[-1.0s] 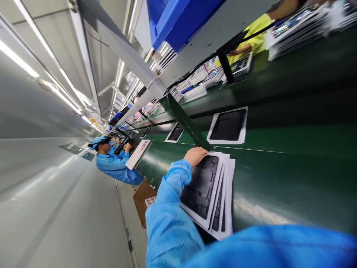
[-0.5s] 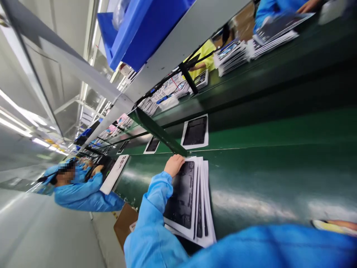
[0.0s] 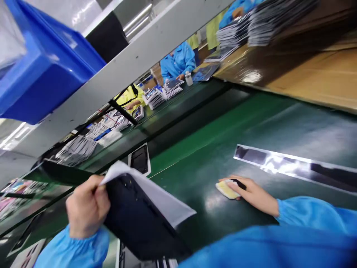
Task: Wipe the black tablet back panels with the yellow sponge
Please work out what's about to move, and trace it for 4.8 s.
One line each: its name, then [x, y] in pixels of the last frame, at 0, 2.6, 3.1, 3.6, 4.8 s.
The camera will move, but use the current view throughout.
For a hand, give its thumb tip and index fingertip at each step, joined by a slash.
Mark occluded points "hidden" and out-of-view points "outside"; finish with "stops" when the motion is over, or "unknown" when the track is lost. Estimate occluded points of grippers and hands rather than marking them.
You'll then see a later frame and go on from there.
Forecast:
yellow sponge: [228, 190] outside outside outside outside
black tablet back panel on white paper: [142, 216] [239, 213] stops
clear liner strip with black film pieces: [296, 167] [344, 166] [341, 164] [345, 165] [343, 172]
left hand: [108, 174]/[116, 168] [317, 178]/[315, 161] [305, 168]/[297, 169] [306, 163]/[310, 163] [318, 184]/[319, 184]
right hand: [226, 181]/[219, 183] outside/[354, 177] outside outside outside/[334, 186]

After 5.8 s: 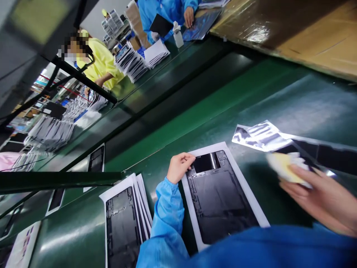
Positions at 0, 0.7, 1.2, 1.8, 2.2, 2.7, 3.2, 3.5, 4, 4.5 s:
left hand: [196, 158]/[194, 160] [196, 159]/[196, 162] [196, 160]/[197, 162] [196, 160]/[197, 162] [196, 163]/[197, 161] [196, 164]/[197, 161] [195, 163]/[194, 160] [193, 171]/[200, 163] [192, 179]/[200, 167] [192, 184]/[201, 171]

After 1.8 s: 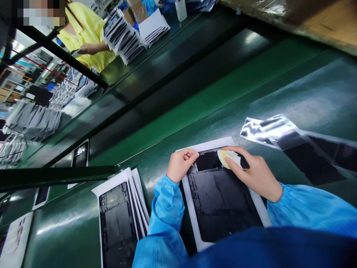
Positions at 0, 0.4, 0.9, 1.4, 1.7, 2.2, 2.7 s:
left hand: [197, 155]/[198, 157] [197, 158]/[198, 156] [196, 159]/[198, 156] [196, 158]/[194, 155] [194, 166]/[201, 158] [192, 176]/[201, 162] [192, 181]/[202, 166]

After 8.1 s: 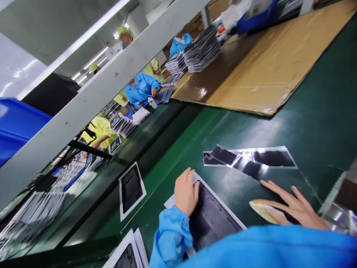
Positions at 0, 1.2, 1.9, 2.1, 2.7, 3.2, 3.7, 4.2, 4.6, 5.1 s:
yellow sponge: [267, 213] hidden hidden hidden [217, 199] [209, 179] [201, 190] stops
black tablet back panel on white paper: [209, 217] [185, 223] stops
clear liner strip with black film pieces: [241, 164] hidden [254, 154] stops
black adhesive film piece: hidden [219, 159] [211, 178] [202, 193] [185, 200] [180, 197] stops
left hand: [196, 182]/[196, 171] [217, 158]/[226, 160] [221, 187]/[215, 167] [199, 189]/[198, 175] [187, 198]/[191, 196] [180, 198]/[181, 195] [186, 201]/[188, 199] stops

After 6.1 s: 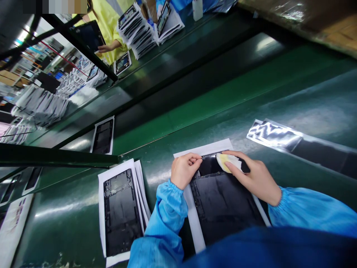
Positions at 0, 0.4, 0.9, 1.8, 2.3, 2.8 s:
yellow sponge: [228, 162] [227, 163] [227, 163] [227, 162] [201, 164] [211, 167]
left hand: [198, 161]/[201, 160] [198, 162]/[201, 159] [199, 164]/[201, 159] [192, 177]/[199, 165] [194, 184]/[202, 173] [193, 184]/[202, 173]
right hand: [226, 162]/[221, 154] [226, 163]/[220, 155] [226, 163]/[222, 155] [225, 162]/[220, 154] [199, 163]/[194, 158] [212, 166]/[209, 160]

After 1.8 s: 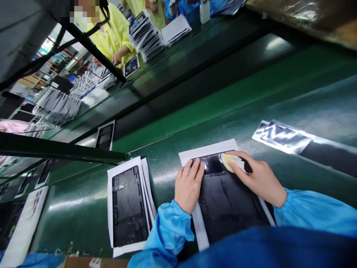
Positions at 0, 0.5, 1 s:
yellow sponge: [232, 162] [206, 164] [215, 167]
left hand: [197, 175]/[203, 165] [198, 182]/[207, 172] [197, 183]/[206, 173]
right hand: [230, 162]/[225, 154] [203, 162]/[199, 158] [217, 165]/[214, 160]

